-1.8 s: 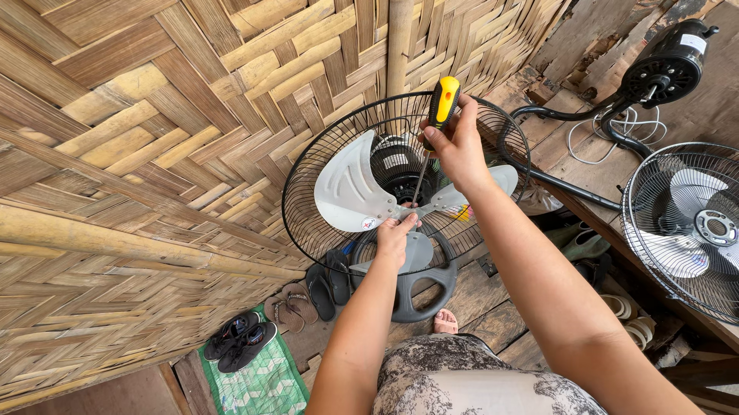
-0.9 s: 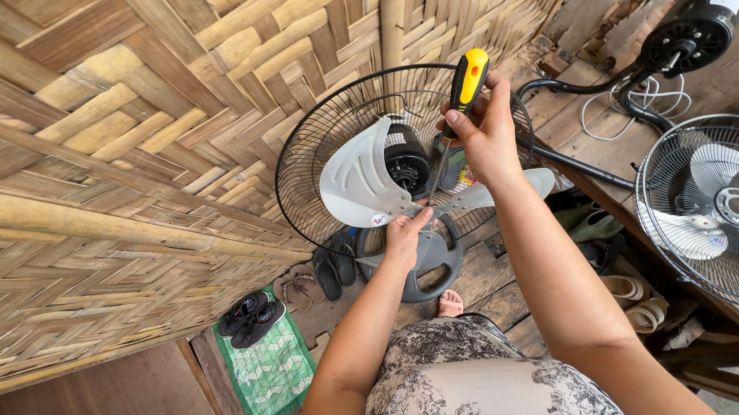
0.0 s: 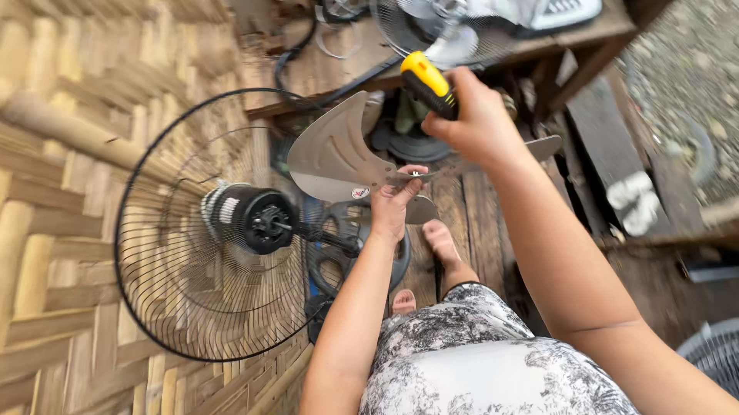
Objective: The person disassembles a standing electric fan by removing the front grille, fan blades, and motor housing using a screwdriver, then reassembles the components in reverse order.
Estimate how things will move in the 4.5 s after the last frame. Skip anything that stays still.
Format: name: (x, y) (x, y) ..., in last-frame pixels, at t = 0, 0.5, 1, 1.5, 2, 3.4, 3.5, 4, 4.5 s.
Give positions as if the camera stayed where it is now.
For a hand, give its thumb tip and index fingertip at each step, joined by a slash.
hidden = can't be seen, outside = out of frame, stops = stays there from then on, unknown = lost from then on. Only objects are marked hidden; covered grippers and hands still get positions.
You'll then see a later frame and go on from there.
yellow and black screwdriver: (431, 88) (592, 157) (705, 161) outside outside outside outside outside outside
silver three-blade fan propeller: (402, 176) (554, 191) (657, 196) outside outside outside outside outside outside
left hand: (419, 181)/(420, 174) (566, 207)/(561, 200) (669, 218)/(660, 212) outside outside outside outside outside outside
right hand: (427, 123)/(440, 87) (588, 198)/(605, 175) (689, 206)/(706, 187) outside outside outside outside outside outside

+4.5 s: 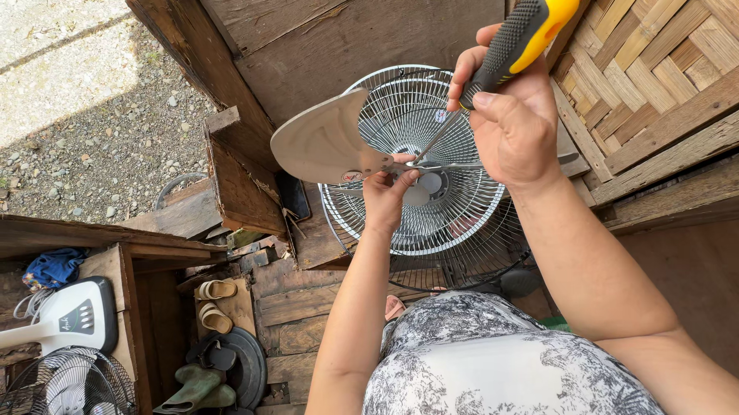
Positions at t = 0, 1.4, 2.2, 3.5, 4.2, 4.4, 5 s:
yellow and black screwdriver: (491, 71) (489, 92) (479, 87) (508, 83) (608, 110) (612, 138) (589, 150)
silver three-blade fan propeller: (395, 167) (396, 167) (391, 167) (404, 170) (399, 180) (384, 186) (381, 193)
left hand: (419, 172)/(413, 158) (414, 173)/(408, 161) (410, 173)/(404, 159) (424, 174)/(419, 161) (395, 174)/(397, 167) (378, 175)/(380, 178) (373, 188)/(378, 182)
right hand: (480, 95)/(485, 36) (460, 119)/(484, 49) (466, 116)/(475, 66) (457, 111)/(526, 43) (606, 123)/(719, 64) (640, 146)/(709, 97) (617, 153)/(676, 114)

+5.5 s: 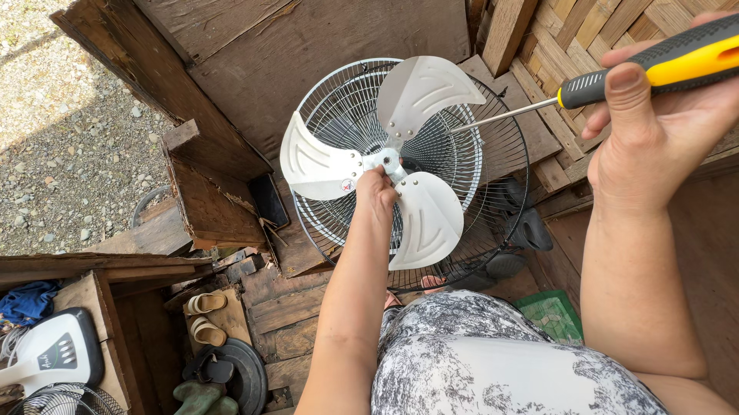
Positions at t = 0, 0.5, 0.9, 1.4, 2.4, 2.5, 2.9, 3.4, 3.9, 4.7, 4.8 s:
yellow and black screwdriver: (595, 89) (604, 112) (606, 109) (540, 101) (439, 121) (522, 102) (679, 144) (626, 177) (614, 144) (601, 138) (607, 135)
silver three-blade fan propeller: (385, 160) (375, 159) (371, 149) (530, 202) (530, 202) (530, 202) (475, 159) (528, 125) (519, 126) (492, 117) (491, 120)
black wire front grille: (430, 187) (430, 187) (430, 187) (430, 187) (430, 187) (430, 187) (430, 187) (474, 163) (458, 174) (467, 180) (467, 180)
white wire fan grille: (386, 153) (386, 153) (386, 153) (386, 153) (386, 153) (386, 153) (386, 153) (543, 125) (497, 139) (488, 152) (488, 152)
left hand: (380, 166)/(387, 158) (372, 168)/(375, 165) (382, 165)/(386, 165) (337, 205)/(329, 195) (352, 255)/(357, 245) (388, 231)/(393, 222) (421, 169)/(426, 168) (464, 140)/(472, 138) (465, 151)/(463, 151) (511, 176)/(498, 174) (509, 179)/(499, 178)
right hand: (624, 87)/(683, 42) (636, 105)/(689, 67) (651, 97)/(647, 102) (546, 81)/(613, 54) (416, 141)/(439, 102) (499, 114)/(535, 76) outside/(730, 136) (683, 172)/(655, 177) (680, 129)/(661, 136) (662, 135)/(641, 140) (671, 131)/(648, 137)

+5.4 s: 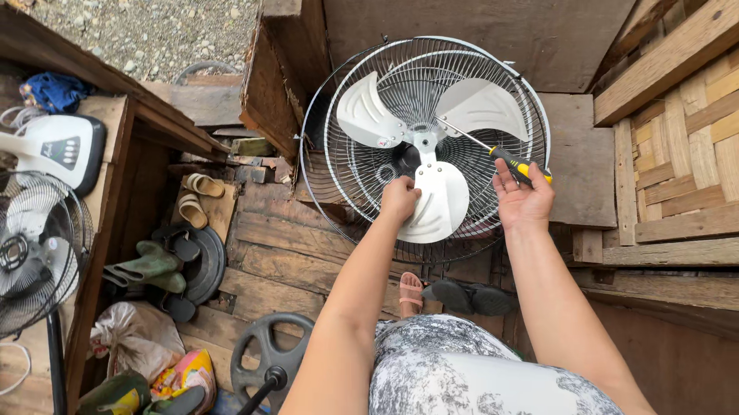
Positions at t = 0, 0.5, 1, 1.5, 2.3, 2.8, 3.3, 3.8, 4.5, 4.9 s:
yellow and black screwdriver: (505, 157) (380, 196) (238, 403) outside outside outside outside outside outside outside
silver three-blade fan propeller: (425, 139) (460, 186) (460, 186) hidden hidden hidden hidden hidden hidden hidden
left hand: (421, 192)/(414, 186) (304, 241)/(272, 232) outside outside outside outside outside outside outside outside
right hand: (535, 164)/(526, 164) (423, 184)/(409, 190) (247, 374)/(247, 370) outside outside outside outside outside outside outside

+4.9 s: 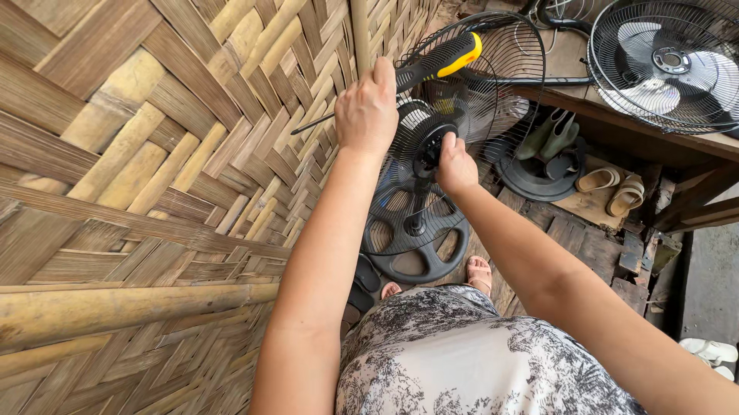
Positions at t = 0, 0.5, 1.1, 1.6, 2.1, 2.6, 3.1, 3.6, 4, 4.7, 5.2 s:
yellow and black screwdriver: (410, 71) (413, 72) (414, 77) (416, 77) (418, 79) stops
right hand: (439, 166)/(451, 139) (430, 155)/(453, 138) (442, 143)/(451, 143) (433, 160)/(452, 145) (444, 145)/(451, 147) (446, 142)/(448, 147) (457, 136)/(457, 135) (469, 128)/(463, 135) (461, 130)/(459, 141) (435, 170)/(451, 147) (434, 157)/(462, 145)

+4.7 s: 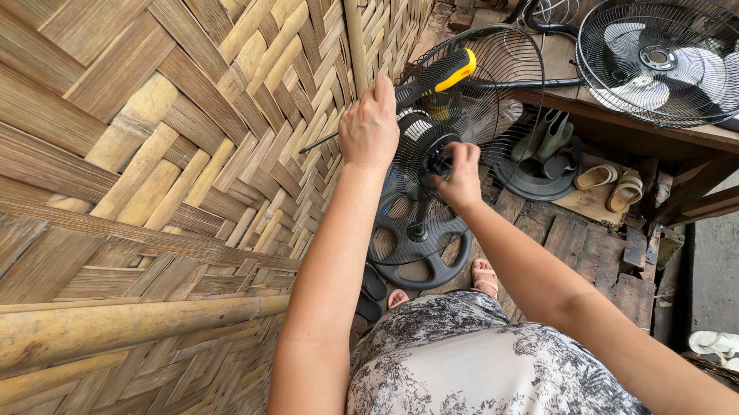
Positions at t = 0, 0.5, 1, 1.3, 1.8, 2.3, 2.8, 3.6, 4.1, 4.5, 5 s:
yellow and black screwdriver: (410, 90) (411, 91) (404, 90) (408, 93) (397, 96) (354, 107) (339, 123) (329, 125) (429, 103) (549, 99) outside
black wire rear grille: (441, 141) (442, 148) (441, 139) (437, 137) (436, 141) (416, 148) (411, 152) (403, 158) (507, 161) (658, 185) outside
black plastic lock nut: (441, 160) (442, 162) (441, 155) (437, 151) (434, 160) (414, 157) (409, 162) (398, 165) (503, 173) (640, 186) outside
left hand: (382, 96)/(381, 92) (384, 98)/(382, 91) (384, 114)/(385, 93) (384, 115)/(382, 91) (378, 119)/(376, 96) (337, 131)/(333, 108) (329, 139)/(322, 123) (319, 144)/(312, 130) (426, 122)/(412, 109) (552, 131)/(533, 119) outside
right hand: (436, 174)/(450, 150) (434, 161)/(462, 147) (437, 175)/(444, 150) (427, 155)/(453, 140) (437, 147)/(455, 149) (409, 167)/(426, 138) (407, 181)/(409, 156) (398, 178)/(398, 153) (494, 189)/(518, 161) (622, 205)/(671, 190) outside

